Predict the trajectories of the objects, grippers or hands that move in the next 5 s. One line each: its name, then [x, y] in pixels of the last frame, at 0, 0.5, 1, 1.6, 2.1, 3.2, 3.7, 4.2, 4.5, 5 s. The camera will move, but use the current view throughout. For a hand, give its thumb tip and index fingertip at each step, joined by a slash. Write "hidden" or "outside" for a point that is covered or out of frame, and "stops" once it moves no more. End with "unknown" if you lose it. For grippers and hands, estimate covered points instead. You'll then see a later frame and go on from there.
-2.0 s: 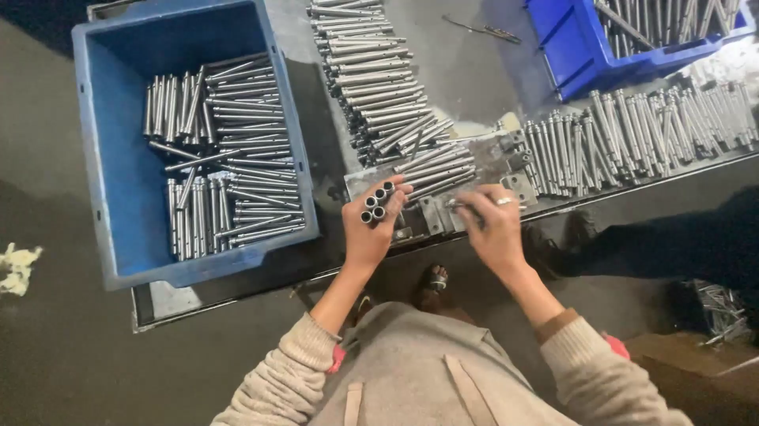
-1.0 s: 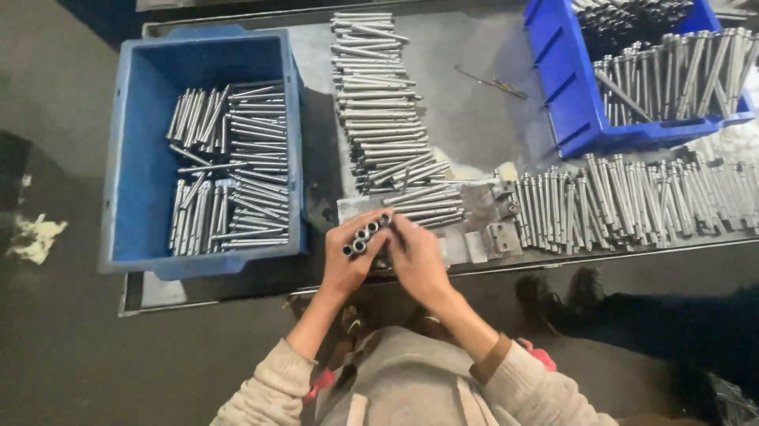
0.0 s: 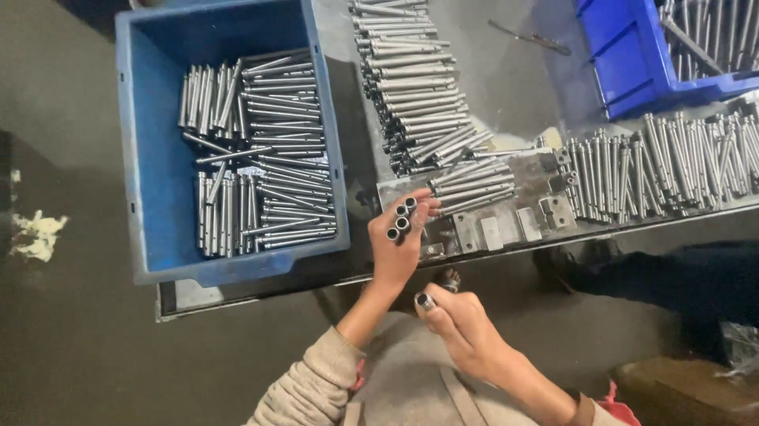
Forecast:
steel tube: [432, 304] [515, 240] [536, 272] hidden hidden hidden hidden hidden hidden hidden
steel tube: hidden hidden hidden hidden hidden [429, 285] [487, 268] [521, 251] hidden hidden
left hand: [426, 206]/[431, 193] [434, 205]/[436, 191] [430, 203]/[431, 189] [418, 202]/[422, 194] [410, 200]/[409, 192] [422, 203]/[435, 199] [419, 204]/[429, 188] [429, 200]/[436, 187] [425, 208]/[434, 182] [412, 208]/[430, 198]
right hand: [433, 307]/[437, 325] [486, 248]/[487, 245] [507, 282]/[503, 279] [656, 122]/[732, 103] [701, 127]/outside [429, 269]/[415, 287] [484, 271]/[475, 260] [492, 262]/[501, 262] [623, 161]/[667, 133] [442, 263]/[431, 283]

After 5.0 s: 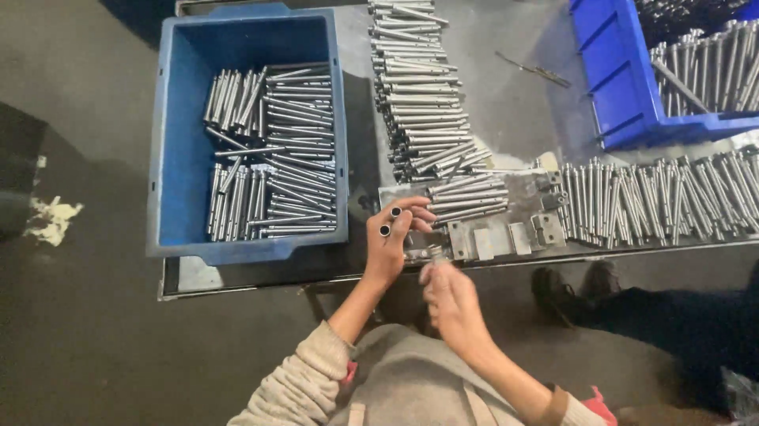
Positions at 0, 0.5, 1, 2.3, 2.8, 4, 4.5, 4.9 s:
small bunch of steel tubes: [393, 222] [396, 219] [398, 219] [409, 223] [409, 221] hidden hidden hidden
steel tube: [436, 282] [422, 302] [409, 291] [507, 251] [508, 251] hidden hidden hidden
steel tube: hidden hidden hidden hidden hidden [431, 220] [421, 303] [448, 287]
left hand: [410, 210]/[428, 204] [390, 217]/[425, 196] [389, 212]/[423, 194] [398, 219]/[427, 198] [396, 216]/[425, 201] [411, 225]/[443, 192] [393, 212]/[431, 204] [390, 211]/[430, 208]
right hand: [435, 267]/[424, 286] [418, 268]/[417, 294] [406, 298]/[418, 316] [477, 259]/[480, 255] [476, 257]/[479, 254] [421, 224]/[422, 225] [420, 269]/[408, 289] [456, 281]/[437, 289]

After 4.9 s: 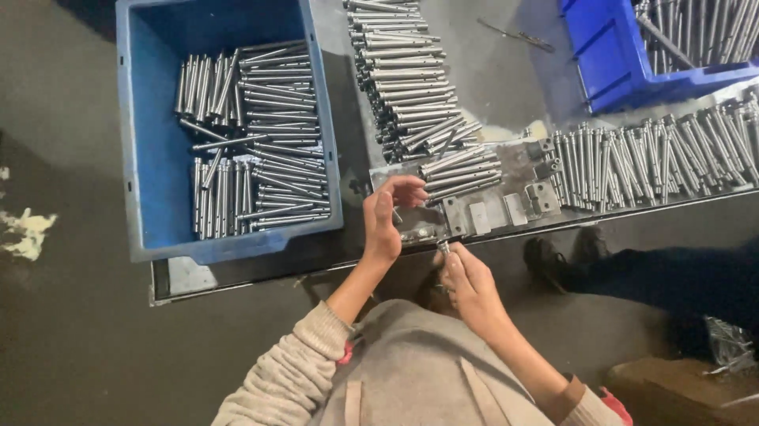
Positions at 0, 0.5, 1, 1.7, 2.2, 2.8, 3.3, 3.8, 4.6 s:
steel tube: [447, 263] [441, 277] [501, 216] hidden hidden hidden hidden hidden hidden
steel tube: [395, 215] [396, 212] [400, 212] [404, 214] [424, 264] [418, 269] [430, 275] [441, 273] [499, 223]
left hand: [384, 190]/[424, 184] [385, 188]/[422, 186] [387, 189]/[425, 188] [381, 199]/[423, 194] [382, 202]/[408, 167] [380, 191]/[411, 164] [386, 195]/[416, 177] stops
right hand: [454, 256]/[435, 265] [437, 243]/[428, 263] [480, 220]/[479, 213] [613, 158]/[650, 130] [423, 256]/[417, 280] [420, 261]/[404, 280] [435, 274]/[422, 269] [438, 247]/[422, 265] [474, 233]/[472, 228]

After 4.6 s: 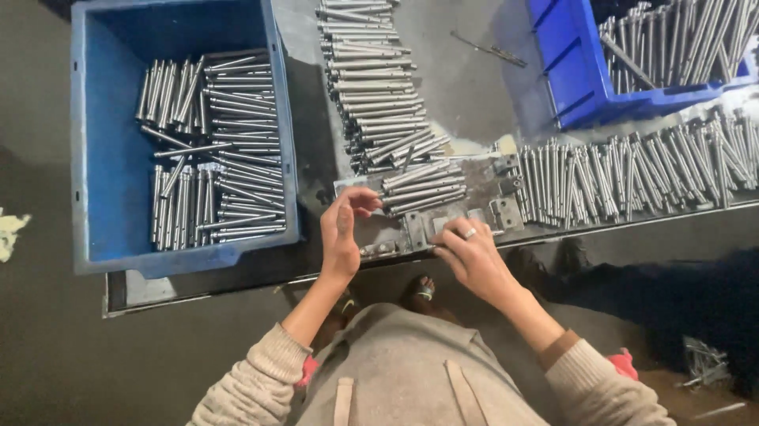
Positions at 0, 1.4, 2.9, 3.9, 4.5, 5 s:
large bunch of steel tubes: hidden [163, 202] [140, 197] [342, 196] [348, 203] [351, 215]
left hand: [343, 203]/[377, 197] outside/[37, 211] [92, 201]/[65, 184] [344, 241]/[332, 164] [365, 215]/[365, 175] [385, 230]/[369, 194]
right hand: [437, 250]/[436, 245] [123, 199]/[194, 185] [122, 205]/[154, 197] [306, 211]/[325, 182] [356, 244]/[358, 184] [382, 254]/[389, 228]

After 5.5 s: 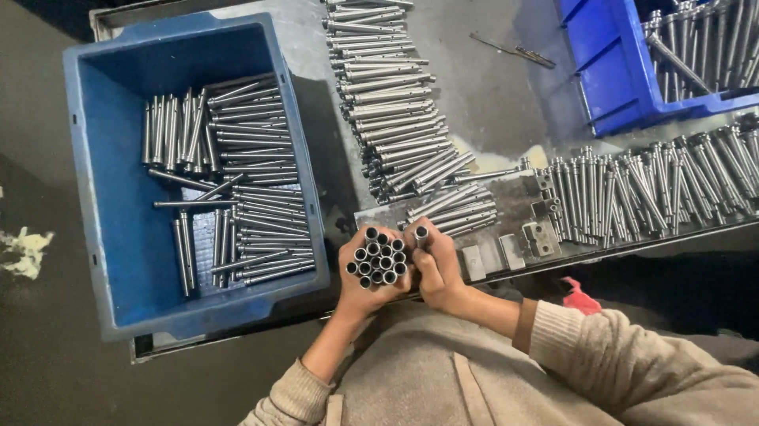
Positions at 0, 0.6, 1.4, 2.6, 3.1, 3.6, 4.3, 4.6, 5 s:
steel tube: [421, 240] [473, 178] [414, 324] [504, 272] [496, 261] [496, 253] hidden hidden hidden
steel tube: hidden hidden hidden hidden hidden hidden hidden [410, 264] [423, 326]
right hand: [420, 246]/[410, 250] [475, 179]/[448, 179] [413, 307]/[397, 329] [488, 272]/[484, 259] [465, 271]/[468, 269] [462, 265]/[467, 264] [483, 230]/[472, 222] [407, 269]/[398, 252] [429, 308]/[404, 314]

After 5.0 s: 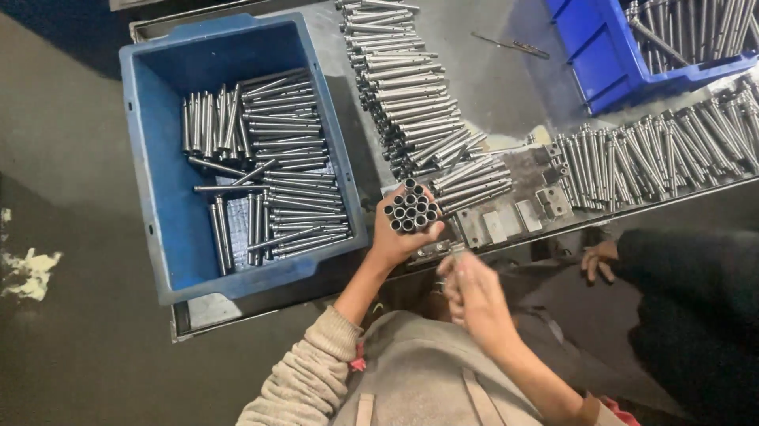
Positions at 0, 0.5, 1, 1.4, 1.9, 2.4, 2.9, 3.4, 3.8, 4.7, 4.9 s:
large bunch of steel tubes: [412, 208] [407, 206] [407, 209] [408, 210] [408, 212] [407, 212] [403, 212] [421, 219] [410, 213] [414, 215] [428, 215]
steel tube: [459, 279] [448, 289] [446, 297] [467, 293] [442, 251] [523, 231] [509, 220] hidden hidden hidden hidden
left hand: [445, 227]/[433, 202] [445, 223]/[430, 204] [445, 220]/[433, 205] [444, 221]/[431, 209] [442, 224]/[428, 205] [441, 222]/[427, 202] [445, 221]/[429, 205] [455, 225]/[443, 210] [447, 215]/[434, 202] [446, 218]/[434, 209] [462, 219]/[447, 207]
right hand: [463, 262]/[439, 271] [437, 256]/[431, 275] [438, 263]/[430, 284] [455, 258]/[451, 280] [446, 247]/[441, 274] [511, 229]/[504, 223] [484, 229]/[488, 229] [633, 137]/[663, 116] [480, 218]/[467, 220] [508, 240]/[504, 229] [492, 243]/[490, 240]

